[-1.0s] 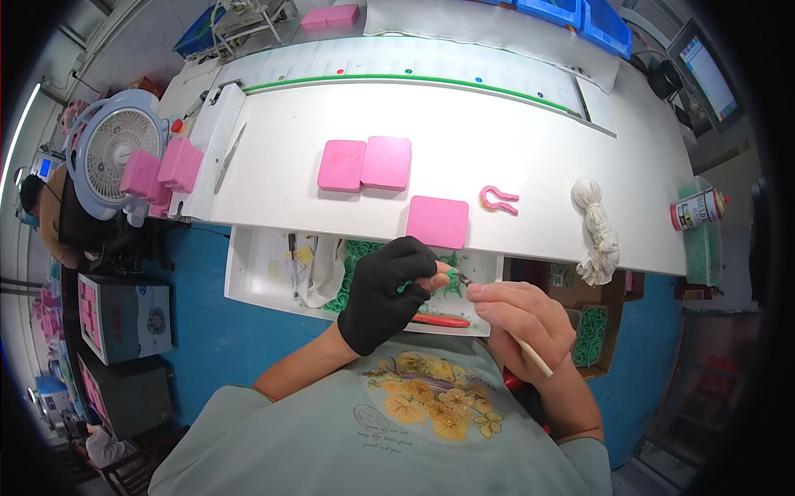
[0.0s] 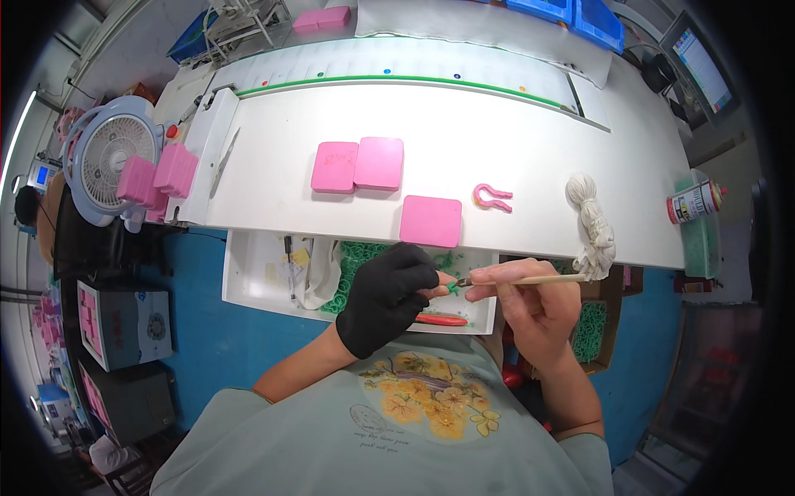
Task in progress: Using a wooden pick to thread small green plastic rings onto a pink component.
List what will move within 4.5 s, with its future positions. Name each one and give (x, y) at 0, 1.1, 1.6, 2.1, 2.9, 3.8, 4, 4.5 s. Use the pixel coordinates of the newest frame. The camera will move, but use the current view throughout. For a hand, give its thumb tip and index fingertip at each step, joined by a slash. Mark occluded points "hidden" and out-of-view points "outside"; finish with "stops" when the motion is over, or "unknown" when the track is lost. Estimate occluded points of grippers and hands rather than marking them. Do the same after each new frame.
wooden pick with metal tip: (524, 280) (534, 284) (523, 274) (544, 269) (519, 306) (525, 306) (535, 290) (476, 279)
right hand: (500, 284)/(485, 272) (509, 288)/(502, 278) (509, 268)/(501, 259) (530, 270)/(527, 258) (487, 297)/(497, 285) (494, 296)/(498, 287) (509, 287)/(510, 280) (466, 292)/(466, 277)

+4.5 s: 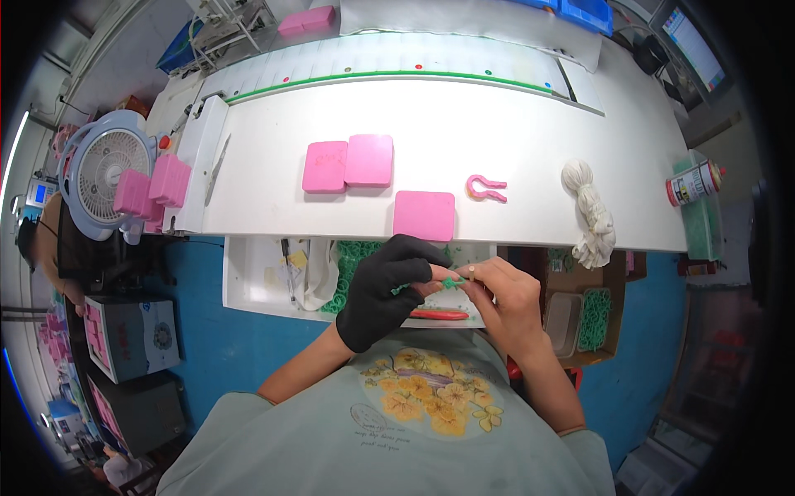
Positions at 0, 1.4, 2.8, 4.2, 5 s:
wooden pick with metal tip: (472, 272) (493, 290) (539, 304) hidden (589, 284)
green plastic ring: (451, 283) (462, 284) (516, 303) (516, 303) hidden
left hand: (432, 287)/(449, 275) (435, 292)/(457, 280) (507, 311)/(520, 290) (506, 331)/(522, 284) (469, 319)/(481, 287)
right hand: (463, 285)/(463, 271) (484, 290)/(487, 279) (527, 308)/(521, 308) unknown

